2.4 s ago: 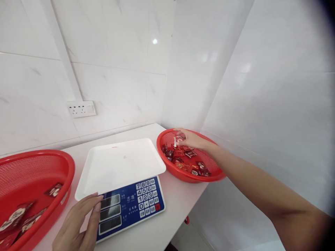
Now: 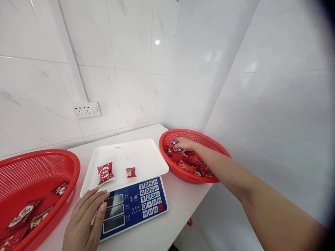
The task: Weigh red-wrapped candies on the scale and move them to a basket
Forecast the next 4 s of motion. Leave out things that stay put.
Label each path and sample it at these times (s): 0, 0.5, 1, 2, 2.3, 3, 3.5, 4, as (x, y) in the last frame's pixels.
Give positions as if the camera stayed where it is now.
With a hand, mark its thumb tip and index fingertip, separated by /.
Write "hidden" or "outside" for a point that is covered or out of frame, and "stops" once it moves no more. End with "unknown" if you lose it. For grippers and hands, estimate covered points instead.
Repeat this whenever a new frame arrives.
red candy with white dots: hidden (164, 137) (132, 159) stops
red candy with cream label: hidden (164, 129) (128, 146) (119, 164) stops
small dark red candy: hidden (172, 121) (134, 135) (142, 159) (142, 156) stops
left hand: (103, 208)/(108, 194) (102, 207)/(108, 196) (97, 206)/(104, 195) (95, 205)/(101, 195) (94, 204)/(101, 194) (95, 204)/(101, 196) (93, 204)/(100, 194) (85, 202)/(89, 190)
right hand: (199, 170)/(191, 161) (166, 129)/(164, 126) (128, 148)/(126, 144) (143, 156)/(143, 154) (149, 150)/(146, 152) (126, 171)/(120, 172) (144, 164)/(137, 165) (161, 167)/(155, 164)

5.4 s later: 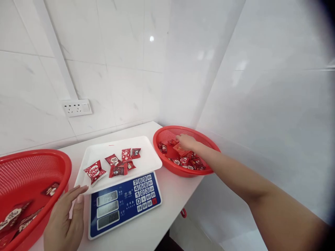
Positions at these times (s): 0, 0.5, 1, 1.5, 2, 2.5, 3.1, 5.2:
large dark red candy with white label: hidden hidden (170, 141) (148, 164) stops
red candy with gold print: hidden hidden hidden (153, 145) (189, 160) hidden hidden hidden
right hand: (178, 150)/(174, 146) (168, 155)/(165, 152) (170, 137)/(169, 136) (149, 145)/(148, 142) (183, 159)/(182, 149) (185, 166)/(183, 155) (160, 186)/(158, 184) (159, 185)/(156, 186)

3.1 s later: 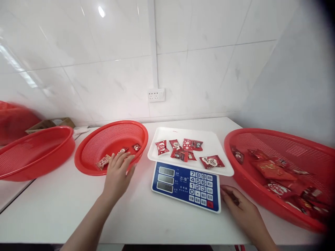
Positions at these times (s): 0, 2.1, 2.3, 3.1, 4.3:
red candy with large white logo: (162, 147) (162, 147) (162, 147) (169, 151) (119, 152)
bunch of red and tan candies: (116, 156) hidden (59, 150) (64, 149) (64, 149)
right hand: (222, 191)/(218, 188) (220, 190)/(214, 188) (220, 191)/(214, 188) (229, 193)/(226, 188) (239, 189)/(229, 192)

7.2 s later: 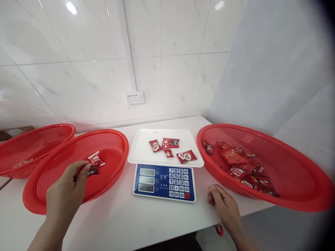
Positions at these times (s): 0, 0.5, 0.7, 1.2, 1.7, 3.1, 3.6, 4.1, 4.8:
small red candy: (169, 153) (169, 153) (169, 153) (169, 153) (169, 153) (169, 153) (171, 154) (176, 177) (168, 193)
red candy with cream label: (155, 146) (155, 146) (155, 146) (155, 146) (157, 144) (99, 164) (105, 178) stops
right hand: (210, 187)/(209, 198) (205, 186)/(204, 197) (204, 185)/(205, 197) (202, 188)/(201, 196) (201, 190)/(202, 198) (202, 180)/(201, 186) (199, 184)/(198, 190) (200, 196)/(190, 191) (174, 188)/(176, 204)

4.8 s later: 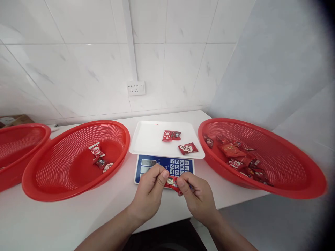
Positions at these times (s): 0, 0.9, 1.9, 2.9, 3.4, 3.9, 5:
small red candy: (172, 182) (97, 149) hidden hidden hidden hidden hidden
red candy with white dots: (167, 136) (167, 136) (167, 136) (158, 145) (156, 157) (150, 159) (108, 162)
small dark red candy: (176, 135) (176, 135) (176, 135) (176, 135) (176, 135) (176, 135) (165, 148)
large dark red candy with white label: (188, 149) (186, 149) (158, 161) (84, 173) stops
left hand: (167, 170)/(165, 183) (102, 147)/(94, 156) (156, 158)/(157, 165) (151, 159)/(146, 144) (159, 163)/(159, 169) (150, 163)/(147, 170) (158, 148)/(158, 150)
right hand: (178, 177)/(179, 191) (191, 149)/(185, 146) (157, 163)/(157, 157) (166, 140)/(167, 142) (160, 148)/(167, 156) (162, 149)/(166, 157) (168, 145)/(161, 145)

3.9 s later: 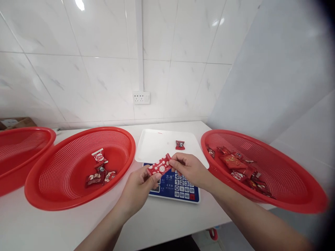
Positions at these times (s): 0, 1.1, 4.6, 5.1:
red candy with white dots: (160, 167) (118, 168) hidden hidden
small dark red candy: (180, 145) (171, 157) (115, 147) (115, 147)
handful of red candies: hidden hidden (217, 154) (226, 149)
left hand: (160, 171)/(156, 178) (167, 156)/(165, 158) unknown
right hand: (171, 157)/(174, 166) (177, 154)/(170, 153) (216, 156)/(214, 154) (226, 154)/(220, 146)

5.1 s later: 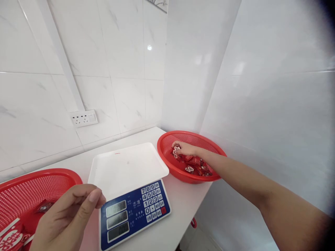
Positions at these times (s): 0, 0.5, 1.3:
handful of red candies: (177, 151) (171, 136) (140, 144)
right hand: (178, 155)/(173, 150) (167, 135)/(166, 137) (134, 142)/(135, 141)

